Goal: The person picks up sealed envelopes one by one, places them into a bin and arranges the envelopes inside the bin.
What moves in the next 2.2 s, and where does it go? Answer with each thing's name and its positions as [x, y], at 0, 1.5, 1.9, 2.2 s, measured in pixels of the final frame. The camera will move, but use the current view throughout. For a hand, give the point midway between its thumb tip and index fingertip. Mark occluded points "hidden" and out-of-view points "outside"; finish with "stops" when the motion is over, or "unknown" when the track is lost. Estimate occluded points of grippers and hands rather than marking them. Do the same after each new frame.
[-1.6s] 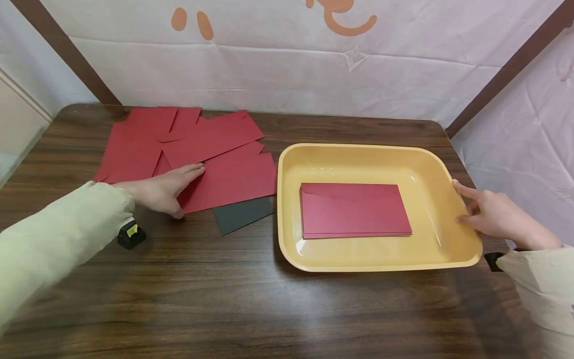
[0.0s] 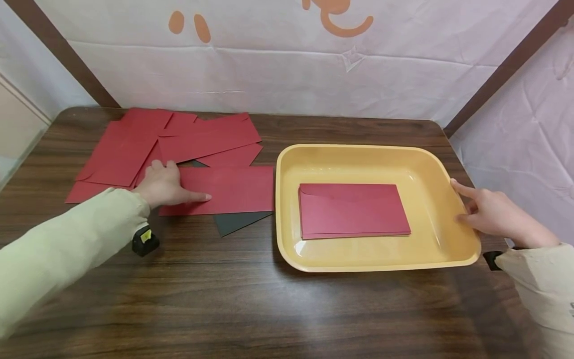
red envelope: [219, 189] [212, 184] [206, 175] [204, 166]
left hand: [179, 187] [147, 170] [136, 162] [130, 157]

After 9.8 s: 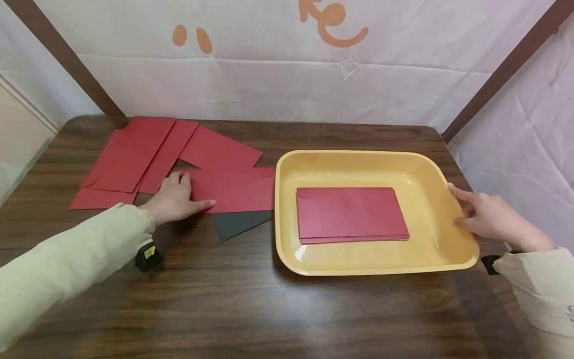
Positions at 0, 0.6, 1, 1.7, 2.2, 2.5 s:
left hand: [189, 187] [180, 190] [174, 184] [159, 172] unknown

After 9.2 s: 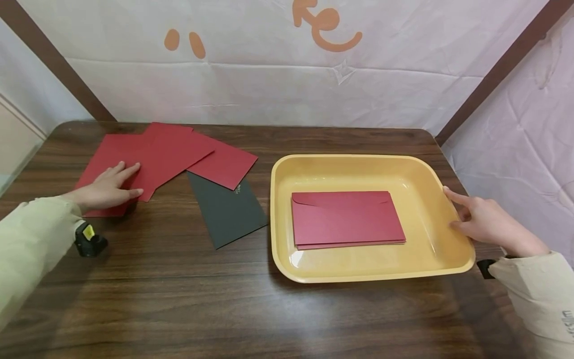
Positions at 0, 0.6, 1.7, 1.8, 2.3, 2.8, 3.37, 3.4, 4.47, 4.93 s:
red envelope: [164, 164] [179, 178] [205, 195] [208, 197] [213, 201] [212, 201] [210, 201] [210, 201] [206, 194] [202, 184]
left hand: [128, 177] [142, 184] [170, 200] [173, 202] [180, 196] [165, 198] [164, 198] [164, 198] [146, 177] [132, 169]

